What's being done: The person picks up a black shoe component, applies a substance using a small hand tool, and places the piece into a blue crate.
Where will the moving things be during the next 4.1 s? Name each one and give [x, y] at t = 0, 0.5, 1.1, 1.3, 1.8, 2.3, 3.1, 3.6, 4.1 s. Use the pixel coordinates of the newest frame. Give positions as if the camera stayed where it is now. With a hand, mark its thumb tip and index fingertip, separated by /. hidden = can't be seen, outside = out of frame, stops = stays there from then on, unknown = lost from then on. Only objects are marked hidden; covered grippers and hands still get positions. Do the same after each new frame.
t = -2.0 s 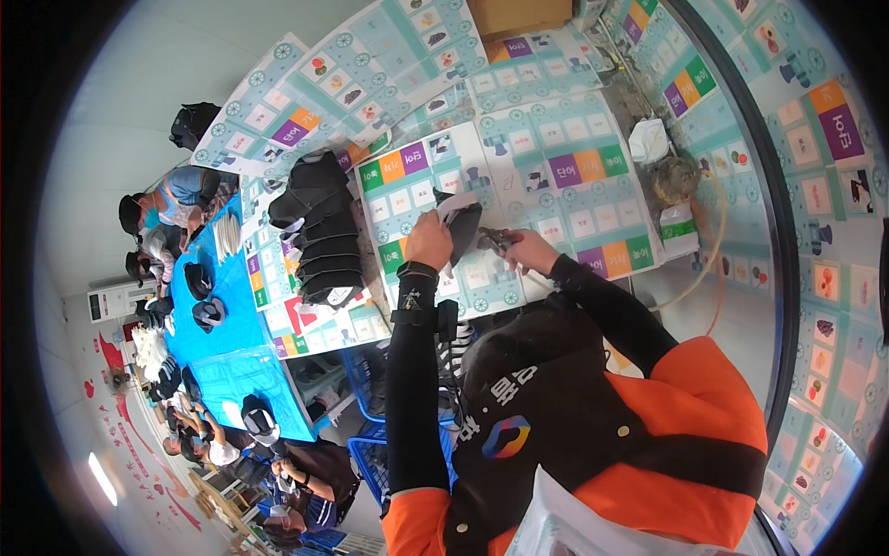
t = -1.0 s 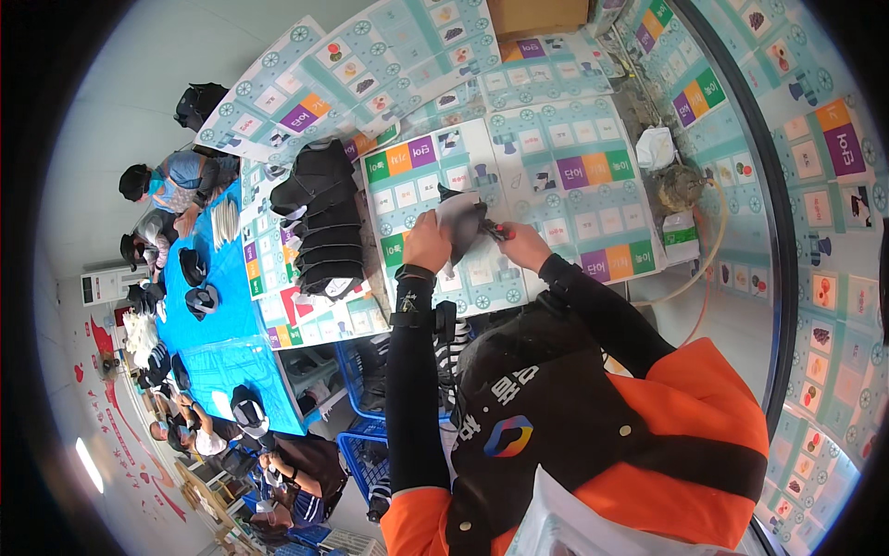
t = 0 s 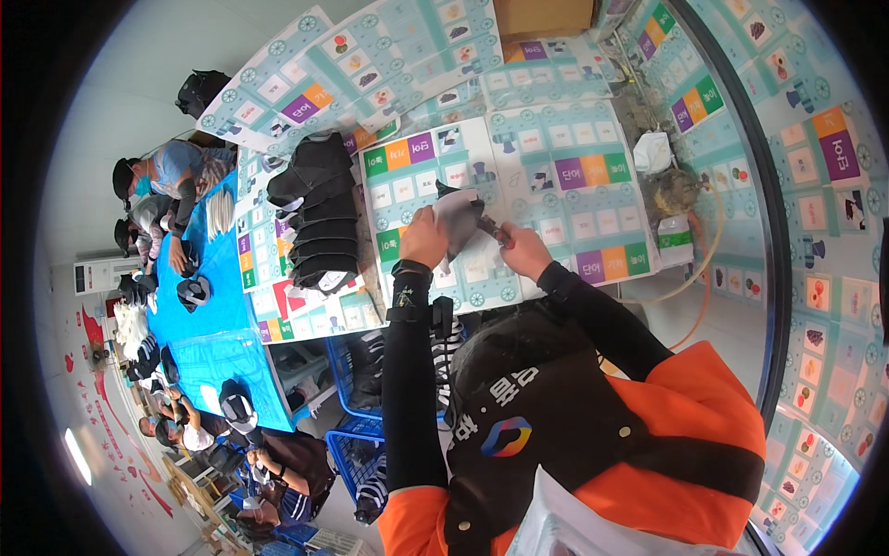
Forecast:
black and grey shoe upper: [458, 217] [461, 214] [456, 215] [446, 236] [193, 303] stops
small spray gun with hose: [495, 231] [501, 232] [482, 257] [536, 228] [597, 185] [587, 196] stops
black and grey shoe upper: hidden hidden hidden hidden hidden [320, 283] [349, 306] [368, 301] [397, 206]
black and grey shoe upper: [325, 270] [325, 270] [325, 270] [325, 270] [325, 270] [322, 303] [388, 329] [399, 341] [345, 308]
left hand: [443, 219]/[431, 213] [444, 221]/[438, 210] [438, 221]/[427, 217] [397, 256]/[392, 264] [310, 303]/[290, 292] [319, 280]/[313, 273] [371, 330]/[357, 324] [379, 351]/[363, 347] [330, 328]/[320, 323]
right hand: [504, 243]/[502, 238] [513, 244]/[513, 236] [496, 266]/[493, 259] [539, 241]/[538, 232] [602, 198]/[607, 181] [548, 218]/[542, 200] [362, 362]/[317, 326] [369, 265]/[375, 261] [400, 184]/[406, 178]

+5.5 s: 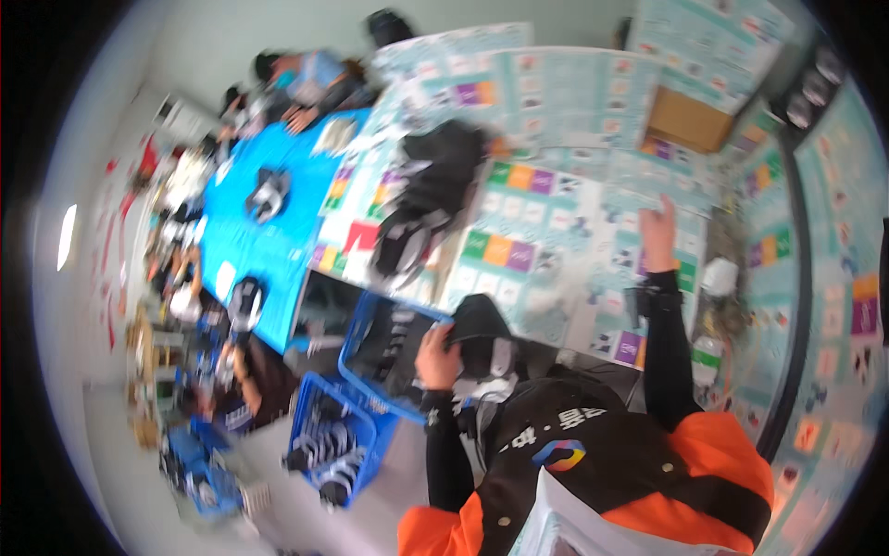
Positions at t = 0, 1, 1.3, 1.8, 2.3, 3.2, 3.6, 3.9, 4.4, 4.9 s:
black and grey shoe upper: [481, 341] [430, 396] [413, 429] [395, 416] [420, 394] [480, 337] [491, 326] [498, 316] [501, 268] [542, 259]
left hand: [456, 343]/[450, 327] [409, 404]/[400, 390] [395, 421]/[384, 410] [380, 430]/[369, 419] [384, 402]/[376, 392] [463, 333]/[455, 321] [459, 306]/[465, 309] [470, 280]/[482, 287] [460, 277]/[461, 268] [537, 253]/[531, 248]
right hand: [635, 214]/[645, 196] outside [324, 533]/[273, 491] [577, 246]/[591, 209] [271, 455]/[246, 419] [497, 303]/[491, 289] [507, 287]/[509, 287] [511, 282]/[509, 260] [551, 251]/[552, 240] [645, 310]/[662, 292]

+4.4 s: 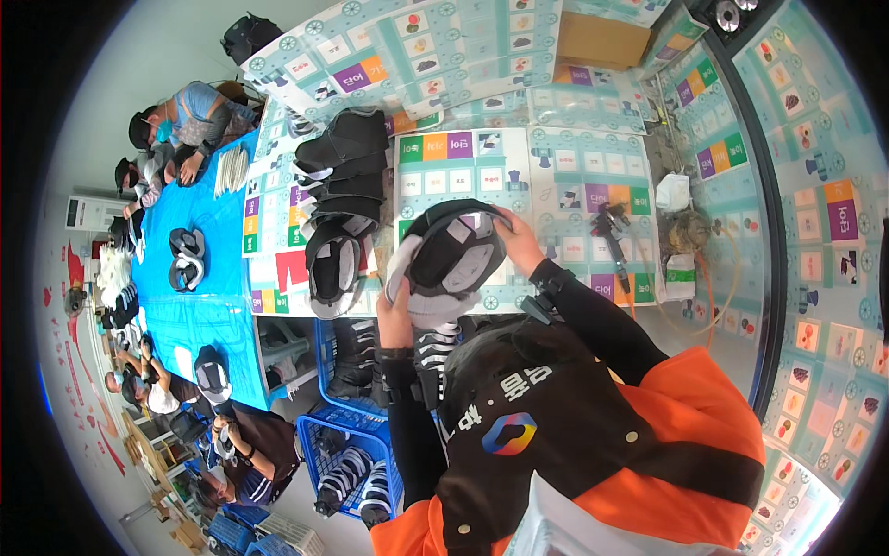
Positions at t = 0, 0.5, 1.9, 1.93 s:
small spray gun with hose: [608, 222] [607, 220] [523, 247] [524, 244]
black and grey shoe upper: [447, 259] [488, 234] stops
left hand: [407, 285]/[405, 274] [480, 230]/[471, 226] stops
right hand: [494, 221]/[491, 208] [605, 245]/[618, 223] [528, 253]/[526, 253] [527, 253]/[526, 253]

